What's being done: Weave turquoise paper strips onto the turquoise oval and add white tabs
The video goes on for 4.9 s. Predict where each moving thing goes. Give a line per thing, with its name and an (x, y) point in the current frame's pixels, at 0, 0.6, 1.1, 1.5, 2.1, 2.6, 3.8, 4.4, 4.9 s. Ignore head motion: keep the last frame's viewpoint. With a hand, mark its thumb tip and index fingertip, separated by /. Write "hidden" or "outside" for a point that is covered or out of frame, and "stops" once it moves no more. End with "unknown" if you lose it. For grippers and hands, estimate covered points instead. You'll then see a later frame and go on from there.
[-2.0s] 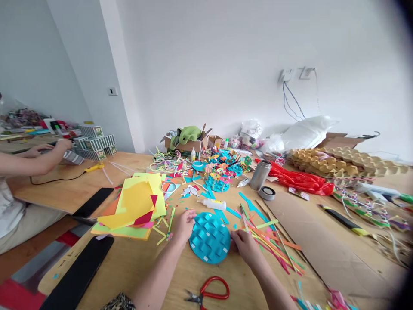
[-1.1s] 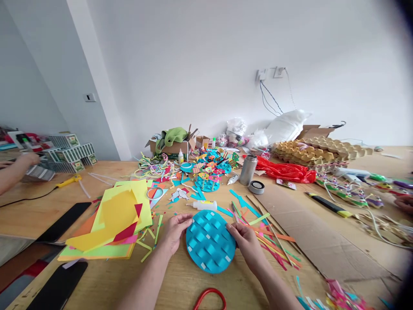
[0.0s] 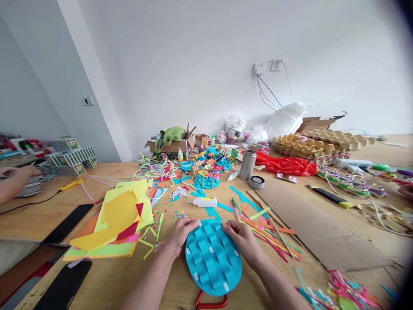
turquoise woven paper oval: (214, 257) (220, 235) (220, 233) (222, 230) (224, 226) (220, 222) (212, 206) (215, 208) (207, 212)
left hand: (201, 220)/(198, 229) (200, 220)/(197, 228) (202, 219)/(198, 229) (200, 217)/(200, 229) (206, 224)/(202, 234) (203, 221)/(199, 230) (203, 217)/(203, 221) (206, 221)/(206, 224) (191, 209)/(203, 207)
right hand: (221, 223)/(228, 236) (233, 215)/(235, 225) (234, 213)/(237, 226) (237, 212)/(238, 223) (241, 212)/(240, 222) (243, 210)/(236, 221) (219, 222)/(219, 236) (222, 222)/(221, 233) (217, 225)/(215, 238)

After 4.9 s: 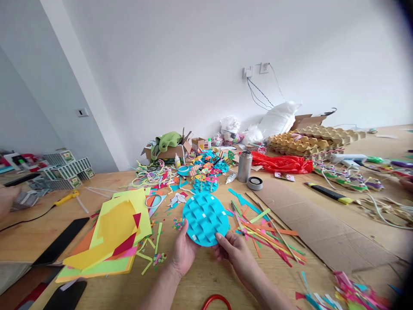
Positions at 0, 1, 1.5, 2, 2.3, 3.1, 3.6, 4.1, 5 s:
turquoise woven paper oval: (206, 220) (208, 229) (209, 230) (210, 235) (213, 241) (213, 243) (213, 244) (206, 231) (212, 220)
left hand: (189, 217)/(202, 214) (191, 219)/(208, 219) (191, 219)/(208, 218) (191, 218)/(208, 218) (195, 220)/(210, 219) (194, 221)/(194, 233) (194, 222)/(194, 232) (190, 219)/(191, 226) (198, 224)/(201, 233)
right hand: (216, 233)/(215, 247) (202, 255)/(205, 226) (202, 252)/(205, 229) (239, 220)/(234, 212) (229, 221)/(229, 234) (228, 223)/(230, 238) (228, 224)/(228, 237) (228, 221)/(224, 238) (227, 223)/(230, 240)

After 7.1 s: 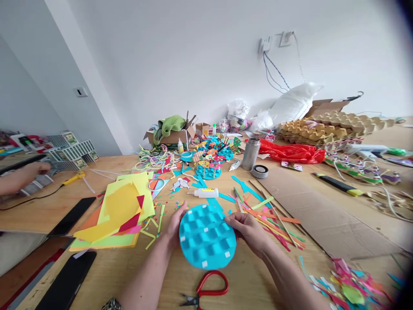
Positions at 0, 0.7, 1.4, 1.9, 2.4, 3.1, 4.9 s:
turquoise woven paper oval: (207, 236) (204, 238) (235, 181) (227, 179) (228, 178) (223, 178) (223, 178)
left hand: (191, 203)/(196, 216) (194, 213)/(186, 221) (182, 197)/(195, 208) (183, 199)/(193, 208) (184, 200)/(193, 207) (185, 201)/(193, 207) (73, 229)/(81, 234)
right hand: (225, 218)/(230, 229) (222, 220)/(228, 232) (252, 193)/(257, 199) (244, 183)/(246, 188) (246, 180)/(245, 182) (246, 188)/(245, 189) unknown

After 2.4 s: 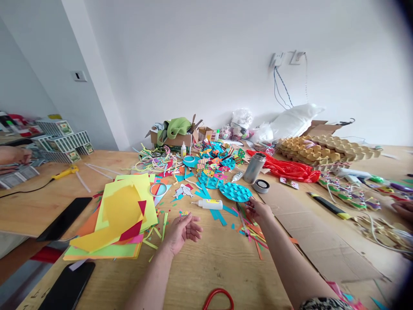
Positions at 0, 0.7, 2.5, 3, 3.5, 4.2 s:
red-handled scissors: (216, 303) (216, 303) hidden hidden (230, 257) (229, 252)
left hand: (192, 213)/(199, 220) (194, 214)/(200, 220) (76, 244)/(87, 251) (89, 241)/(103, 244) (155, 232)/(161, 222) (152, 213)/(153, 204)
right hand: (249, 194)/(247, 195) (250, 203)/(248, 203) unknown

